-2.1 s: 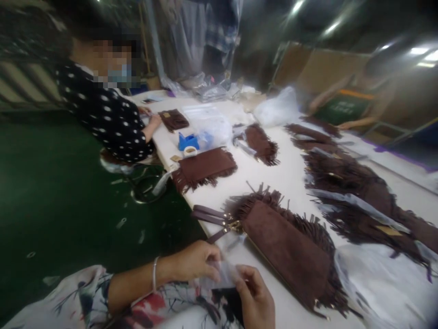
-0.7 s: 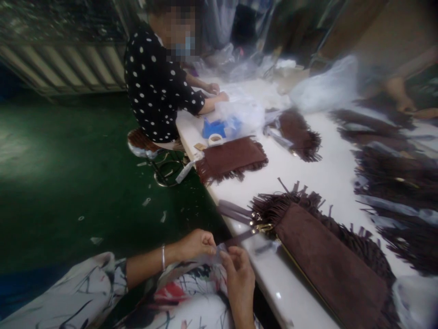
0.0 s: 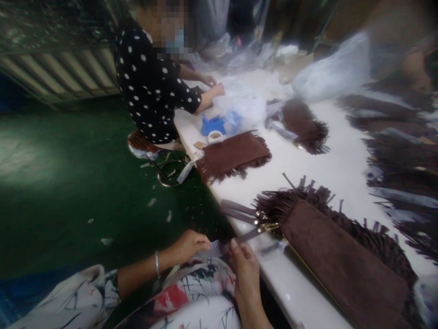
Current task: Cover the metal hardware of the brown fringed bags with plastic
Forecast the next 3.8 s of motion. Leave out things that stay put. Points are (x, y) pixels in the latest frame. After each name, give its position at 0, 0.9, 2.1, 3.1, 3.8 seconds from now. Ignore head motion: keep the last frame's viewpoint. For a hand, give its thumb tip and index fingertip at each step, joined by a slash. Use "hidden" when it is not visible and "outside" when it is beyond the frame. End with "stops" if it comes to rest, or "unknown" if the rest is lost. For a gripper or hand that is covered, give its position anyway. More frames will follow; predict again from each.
clear plastic sleeve: (214, 249) (222, 251) (244, 249) (262, 243) (256, 253)
left hand: (212, 247)/(211, 253) (223, 255)/(223, 253) (243, 251)/(240, 251) (264, 243)/(260, 248) (276, 252)/(267, 253)
right hand: (236, 242)/(237, 250) (235, 244)/(233, 244) (260, 247)/(251, 246) (279, 262)/(277, 245) (262, 256)/(250, 254)

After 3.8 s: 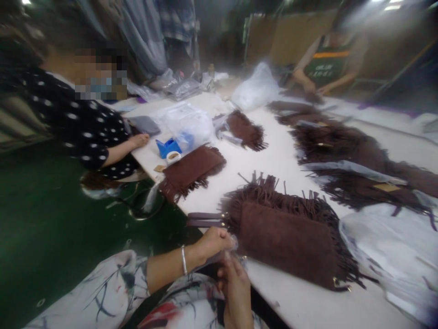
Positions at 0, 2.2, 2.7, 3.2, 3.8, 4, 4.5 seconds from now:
clear plastic sleeve: (222, 253) hidden hidden (215, 270) (210, 275) (211, 275) (210, 281)
piece of clear tape: hidden outside hidden hidden hidden hidden (225, 260)
right hand: (226, 254)/(221, 257) outside unknown

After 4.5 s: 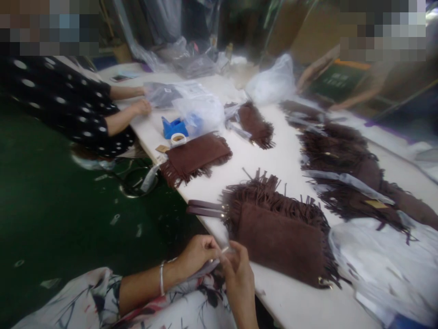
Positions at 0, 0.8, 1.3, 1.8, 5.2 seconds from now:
clear plastic sleeve: (207, 267) (218, 260) (215, 260) (205, 264) (230, 240)
right hand: (226, 255)/(231, 246) (227, 258)/(218, 265) (226, 254)/(221, 265) unknown

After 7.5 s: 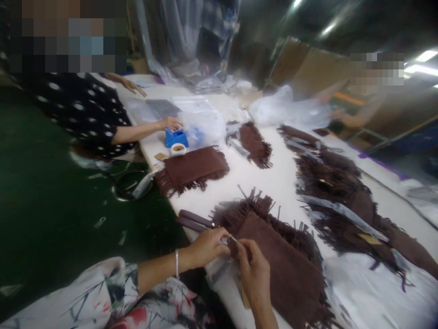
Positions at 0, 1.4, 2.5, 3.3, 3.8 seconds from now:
clear plastic sleeve: (218, 265) (218, 275) (180, 271) (189, 264) (193, 266)
brown paper hang tag with string: (244, 296) (238, 296) hidden (228, 277) (229, 276)
left hand: (227, 251)/(230, 242) (218, 248)/(220, 245) (226, 246)/(221, 251) (227, 227)/(230, 231) (226, 242)/(228, 243)
right hand: (242, 246)/(238, 249) (232, 249)/(231, 255) (231, 249)/(226, 253) (233, 241)/(230, 242) (234, 242)/(231, 240)

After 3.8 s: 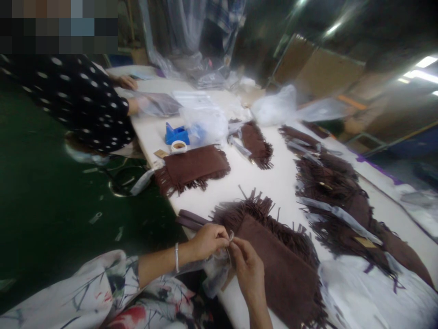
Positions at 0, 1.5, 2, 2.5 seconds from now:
brown paper hang tag with string: (229, 279) (225, 283) (237, 283) (232, 258)
left hand: (226, 244)/(228, 245) (230, 248)/(227, 247) (227, 243)/(229, 240) (224, 250)/(235, 231)
right hand: (235, 244)/(232, 242) (236, 251)/(232, 250) (241, 286)/(238, 283) (241, 264)/(235, 243)

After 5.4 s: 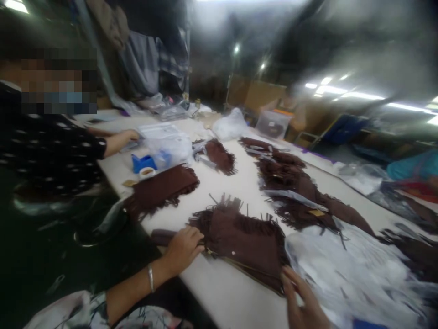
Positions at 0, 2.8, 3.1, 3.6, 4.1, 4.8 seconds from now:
brown fringed suede bag with metal stud: (245, 242) (234, 246) (234, 246) (234, 246) (234, 246) (236, 250)
brown paper hang tag with string: hidden outside (305, 265) (254, 253) (226, 277) hidden
left hand: (202, 249)/(205, 241) (255, 254)/(251, 249) (272, 271)/(281, 262) (213, 283)/(214, 284) (190, 277)/(192, 274) (181, 258)/(185, 259)
right hand: (278, 275)/(279, 265) outside (305, 277)/(302, 274) (259, 260)/(263, 255) (191, 281)/(191, 280) (195, 245)/(195, 250)

